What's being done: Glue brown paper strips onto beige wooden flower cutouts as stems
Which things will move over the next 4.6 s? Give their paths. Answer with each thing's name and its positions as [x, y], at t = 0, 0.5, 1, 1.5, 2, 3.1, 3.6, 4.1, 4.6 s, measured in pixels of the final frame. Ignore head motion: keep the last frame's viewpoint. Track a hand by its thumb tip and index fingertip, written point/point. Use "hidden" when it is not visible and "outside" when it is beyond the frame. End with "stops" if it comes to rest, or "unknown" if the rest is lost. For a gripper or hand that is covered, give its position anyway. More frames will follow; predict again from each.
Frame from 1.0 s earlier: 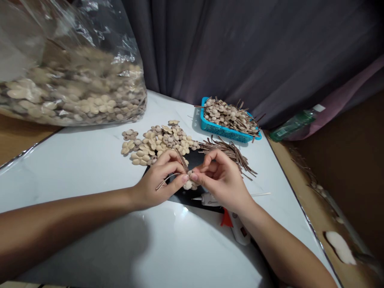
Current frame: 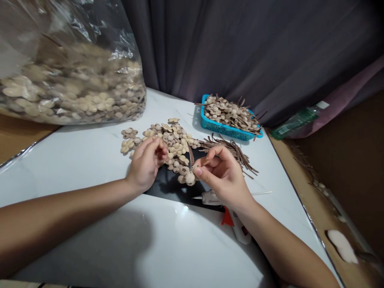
beige flower with brown strips: [191, 175] [190, 171] [189, 178] [188, 174] [193, 166] [191, 173] stops
left hand: [162, 139]/[162, 150] [184, 171]/[186, 168] [185, 174]/[189, 174] [182, 170]/[184, 172] [184, 161]/[180, 167] [189, 178]/[182, 182] [189, 173]/[189, 182] [189, 175]/[189, 182] [189, 176]/[190, 182]
right hand: [197, 171]/[210, 162] [198, 171]/[215, 162] [194, 177]/[214, 167] [195, 176]/[214, 164] [204, 170]/[211, 166] [190, 178]/[195, 161] [192, 172]/[196, 169] [194, 166]/[197, 170] [190, 175]/[196, 172]

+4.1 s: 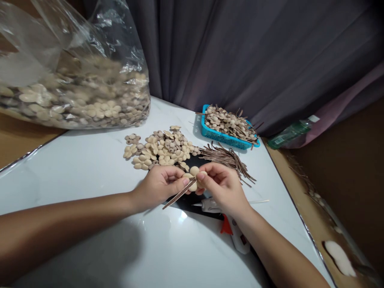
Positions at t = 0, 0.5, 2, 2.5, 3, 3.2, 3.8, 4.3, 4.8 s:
beige flower with brown strips: [194, 178] [195, 179] [192, 182] [191, 182] [190, 186] [188, 188] [186, 192] [186, 195] [209, 165]
left hand: [190, 182]/[190, 188] [190, 182]/[191, 189] [186, 183]/[189, 183] [190, 177]/[188, 177] [188, 182]/[188, 186] [187, 181]/[186, 186] [186, 176]/[182, 184] [184, 165]/[180, 179] [180, 162]/[185, 169]
right hand: [196, 173]/[198, 177] [192, 181]/[197, 178] [195, 177]/[192, 169] [194, 179]/[197, 166] [192, 183]/[199, 170] [191, 186]/[197, 171] [191, 188]/[195, 170] [189, 188]/[194, 169] [216, 160]/[224, 147]

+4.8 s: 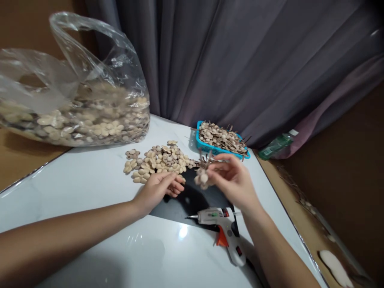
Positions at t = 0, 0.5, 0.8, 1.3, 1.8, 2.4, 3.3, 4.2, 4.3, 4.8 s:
beige flower with brown strips: [203, 178] [219, 132] hidden hidden hidden hidden hidden hidden hidden hidden
white hot glue gun: [225, 223] [225, 223] [225, 223] [224, 223] [238, 193] [241, 198] [223, 216] stops
beige flower cutout: hidden hidden hidden [180, 184] [179, 198] [189, 204] [186, 192] stops
left hand: [178, 175]/[182, 182] [185, 188]/[183, 193] [180, 189]/[183, 183] [180, 193]/[181, 186] [185, 213]/[188, 195] [188, 203]/[192, 200] [185, 190]/[186, 189] stops
right hand: [209, 173]/[215, 161] [220, 119]/[222, 118] [225, 164]/[234, 173] [222, 237]/[239, 245] [228, 204]/[225, 206] [228, 214]/[224, 204] [214, 222]/[210, 228] unknown

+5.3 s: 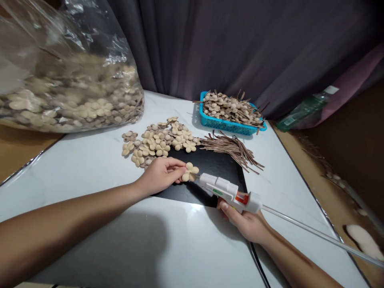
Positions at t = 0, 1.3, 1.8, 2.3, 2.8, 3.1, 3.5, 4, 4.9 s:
white hot glue gun: [231, 194] [232, 195] [232, 193] [241, 188] [231, 198] [229, 198] [234, 190] [245, 181] [239, 202]
beige flower cutout: [190, 172] [188, 166] [190, 172] [191, 172] [190, 171] [189, 170] [190, 172] [190, 168] [189, 162]
left hand: [187, 170]/[189, 170] [185, 164]/[186, 165] [187, 170]/[189, 170] [188, 171]/[189, 171] [188, 167]/[188, 169] [187, 167]/[188, 168] [188, 169]/[189, 169] [187, 165]/[186, 165] [187, 162]/[186, 158]
right hand: [222, 202]/[220, 210] [223, 203]/[220, 208] [223, 202]/[221, 209] [231, 197]/[227, 204] [223, 203]/[221, 211] [223, 203]/[221, 213] [227, 196]/[226, 209] [244, 183]/[245, 206] [229, 153]/[228, 153]

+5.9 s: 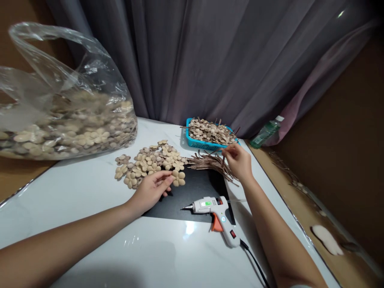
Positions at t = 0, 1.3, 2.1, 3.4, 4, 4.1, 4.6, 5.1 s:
beige flower cutout: [178, 178] [181, 194] [190, 206] [190, 223] [189, 211] stops
brown paper strips: [224, 161] [192, 187] [187, 187] [191, 183] [187, 191] [187, 191] stops
left hand: [175, 178]/[174, 175] [178, 190]/[183, 193] [184, 200]/[189, 204] [182, 216]/[188, 220] [182, 206]/[185, 209] [181, 205]/[184, 209] [182, 204]/[185, 206] [181, 204]/[185, 206]
right hand: [222, 151]/[221, 150] [191, 173]/[190, 173] [186, 178]/[185, 181] [199, 169]/[199, 176] [187, 180]/[189, 187] [186, 181]/[188, 188] [186, 184]/[188, 191] [187, 186]/[187, 192]

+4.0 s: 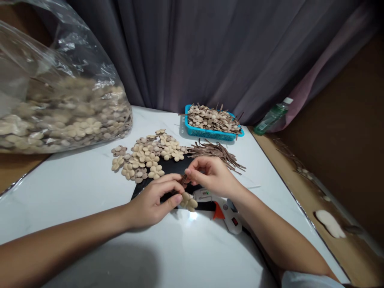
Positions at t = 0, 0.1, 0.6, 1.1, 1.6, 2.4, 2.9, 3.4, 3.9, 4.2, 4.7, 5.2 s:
beige flower cutout: [188, 202] [188, 201] [188, 199] [188, 199] [188, 203] [186, 196] [182, 185] [177, 176] [177, 176] [177, 178] stops
brown paper strips: [185, 181] [185, 182] [183, 182] [182, 183] [190, 172] [187, 174] [209, 146] [172, 198] [169, 193] [169, 190] stops
left hand: [181, 197]/[184, 199] [180, 196]/[183, 199] [180, 194]/[184, 196] [180, 194]/[184, 196] [179, 199]/[185, 199] [178, 192]/[184, 192] [178, 180]/[178, 185] [173, 170]/[173, 178] [174, 171]/[173, 175] [174, 173]/[175, 175] stops
right hand: [185, 170]/[188, 177] [184, 171]/[187, 178] [184, 174]/[187, 181] [185, 176]/[186, 182] [200, 159]/[202, 165] [195, 166]/[199, 172] [224, 146]/[224, 152] [186, 196]/[182, 199] [184, 189]/[179, 191] [183, 191]/[179, 193] [183, 190]/[179, 192] [183, 187]/[182, 190]

